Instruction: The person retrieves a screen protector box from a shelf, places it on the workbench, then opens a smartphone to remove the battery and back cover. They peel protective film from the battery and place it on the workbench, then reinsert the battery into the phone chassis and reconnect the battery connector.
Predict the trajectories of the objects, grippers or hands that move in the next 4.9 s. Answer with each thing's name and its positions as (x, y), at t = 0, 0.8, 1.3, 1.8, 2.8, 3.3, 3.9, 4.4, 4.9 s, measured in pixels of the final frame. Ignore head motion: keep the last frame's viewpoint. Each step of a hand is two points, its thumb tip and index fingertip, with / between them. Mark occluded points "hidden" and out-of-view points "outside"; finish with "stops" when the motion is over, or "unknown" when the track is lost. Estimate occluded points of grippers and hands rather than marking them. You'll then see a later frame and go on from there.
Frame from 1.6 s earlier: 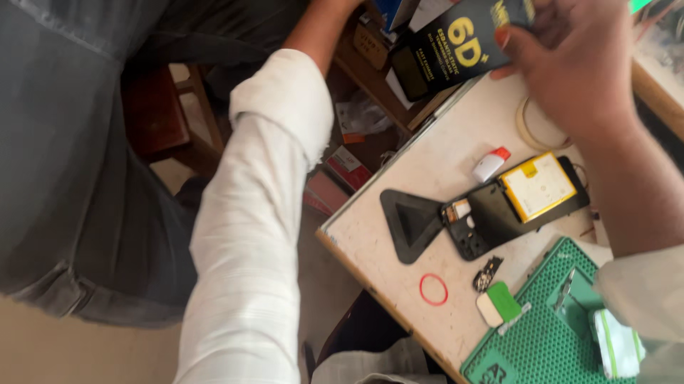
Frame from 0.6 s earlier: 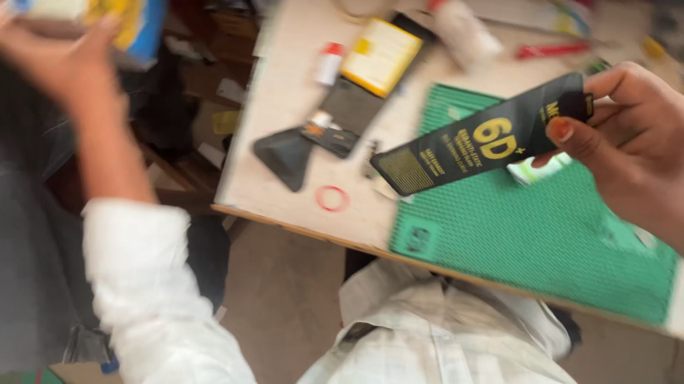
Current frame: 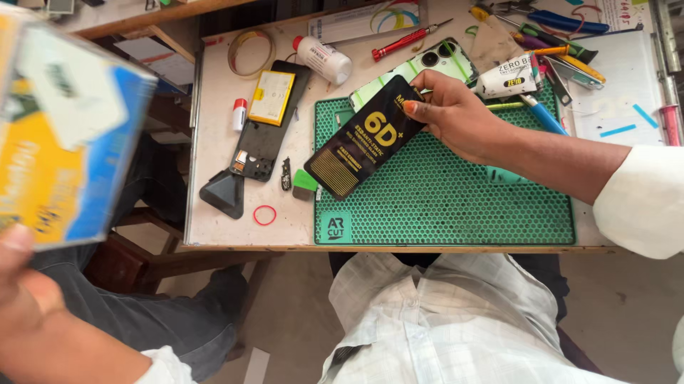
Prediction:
black 6D+ screen protector pack: (367, 137) (567, 17) (419, 79) (430, 87) (456, 111) (428, 156) (428, 156) hidden hidden
blue and yellow Meetoo cardboard box: (64, 133) (431, 145) (433, 176) (436, 177) (435, 177) (443, 168) (439, 163) (458, 139) (440, 144)
left hand: (44, 233)/(8, 199) (378, 216)/(338, 119) (386, 248)/(408, 236) (371, 204)/(411, 191) (359, 209)/(365, 198) (364, 207)/(365, 196) (375, 235)/(368, 212) (354, 174)/(329, 123) (398, 220)/(360, 110)
right hand: (410, 102)/(408, 100) (616, 46)/(633, 3) (476, 126)/(481, 89) (492, 123)/(506, 88) (521, 110)/(527, 65) (509, 146)/(496, 91) (579, 154)/(539, 110) (576, 65)/(552, 65) (507, 122)/(497, 82)

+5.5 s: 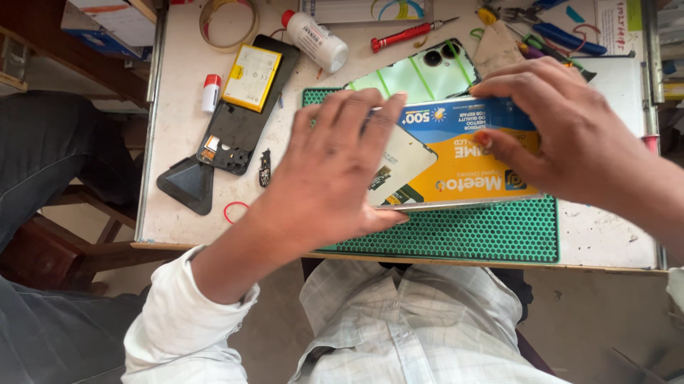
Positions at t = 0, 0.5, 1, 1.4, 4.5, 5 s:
left hand: (397, 216)/(395, 95) (403, 217)/(400, 99) (389, 228)/(379, 101) (387, 220)/(336, 99) unknown
right hand: (482, 139)/(484, 90) (491, 126)/(482, 94) (493, 140)/(484, 92) (545, 146)/(555, 97) (587, 239)/(574, 215) (563, 326)/(546, 280)

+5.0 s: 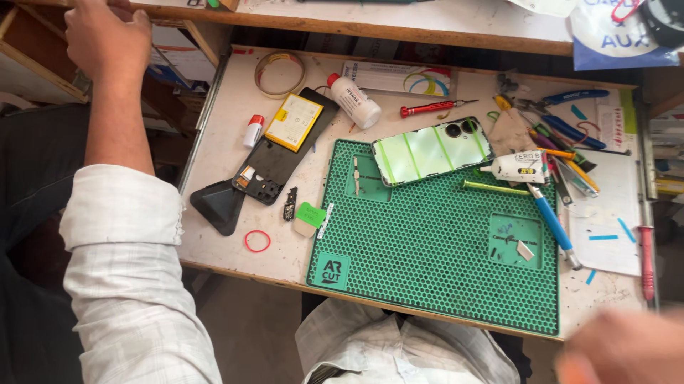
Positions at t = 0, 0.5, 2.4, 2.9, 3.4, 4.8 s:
dark grey Redmi smartphone: hidden hidden hidden hidden outside (401, 203)
right hand: outside/(548, 346) (435, 315)/(424, 297) unknown

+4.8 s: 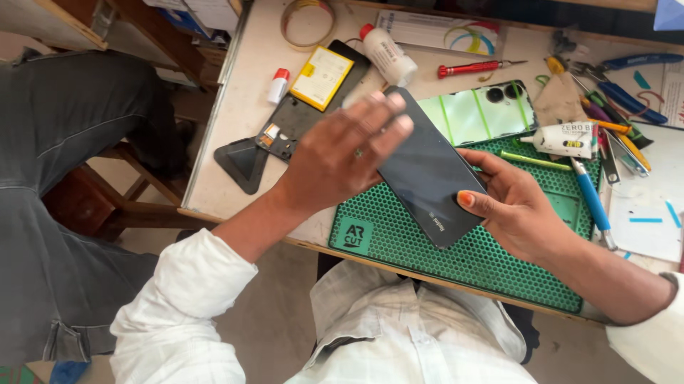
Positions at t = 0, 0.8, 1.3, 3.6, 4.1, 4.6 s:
dark grey Redmi smartphone: (427, 171) (340, 116) (244, 42) (250, 72) stops
left hand: (390, 156)/(402, 123) (319, 163)/(325, 84) (259, 82)/(209, 39) unknown
right hand: (464, 196)/(449, 157) (479, 187)/(459, 163) (463, 216)/(446, 191) (471, 237)/(460, 228) (471, 237)/(461, 229) (451, 225)/(436, 209)

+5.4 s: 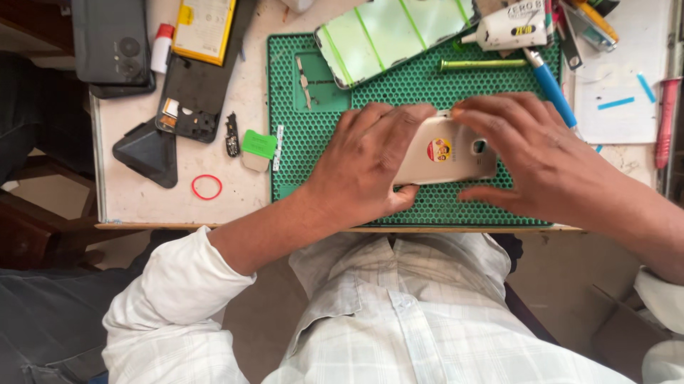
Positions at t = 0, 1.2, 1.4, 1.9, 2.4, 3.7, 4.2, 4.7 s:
white Samsung smartphone: (427, 153) (410, 150) (414, 117) (414, 109) (442, 139) (418, 102) (414, 118) (404, 120)
gold Samsung back cover with sticker: (427, 149) (393, 72) stops
thin orange rubber band: hidden (420, 158) (416, 145) (408, 111) (430, 140) (401, 90) (410, 101) (413, 101)
left hand: (408, 185)/(430, 110) (372, 182)/(377, 146) (363, 135)/(366, 115) (339, 122)/(357, 104) (431, 142)/(422, 124) (439, 146)/(408, 43) (408, 111)/(419, 56) (400, 119)/(410, 72)
right hand: (462, 200)/(455, 113) (462, 156)/(451, 97) (466, 151)/(454, 99) (469, 89)/(464, 58) (475, 87)/(468, 68) (426, 152)/(427, 114) (439, 119)/(446, 112) (458, 127)/(459, 118)

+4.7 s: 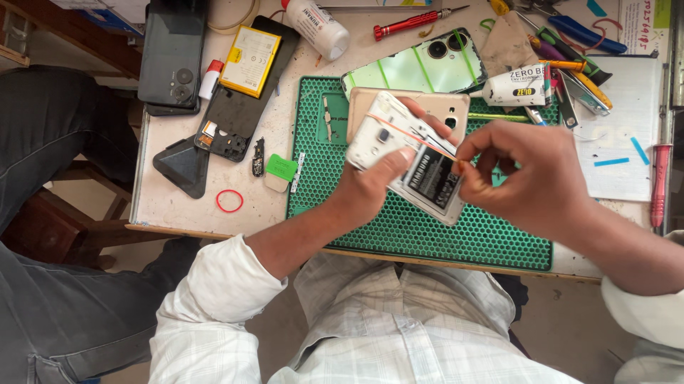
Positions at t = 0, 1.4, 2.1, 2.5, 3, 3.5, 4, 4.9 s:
white Samsung smartphone: (413, 158) (382, 152) (409, 204) (407, 223) (413, 224) (409, 214) (416, 165) (414, 163)
thin orange rubber band: (422, 142) hidden (484, 117) stops
left hand: (409, 156)/(421, 117) (377, 121)/(370, 94) (375, 112)/(461, 138) (384, 121)/(455, 141) (409, 171)/(443, 164) (416, 184)/(438, 154) (399, 150)/(385, 118) (399, 151)/(386, 100)
right hand: (462, 169)/(464, 161) (456, 193)/(453, 113) (438, 194)/(432, 161) (450, 254)/(415, 171) (456, 196)/(427, 170) (458, 194)/(426, 162) (447, 193)/(446, 166) (458, 214)/(417, 187)

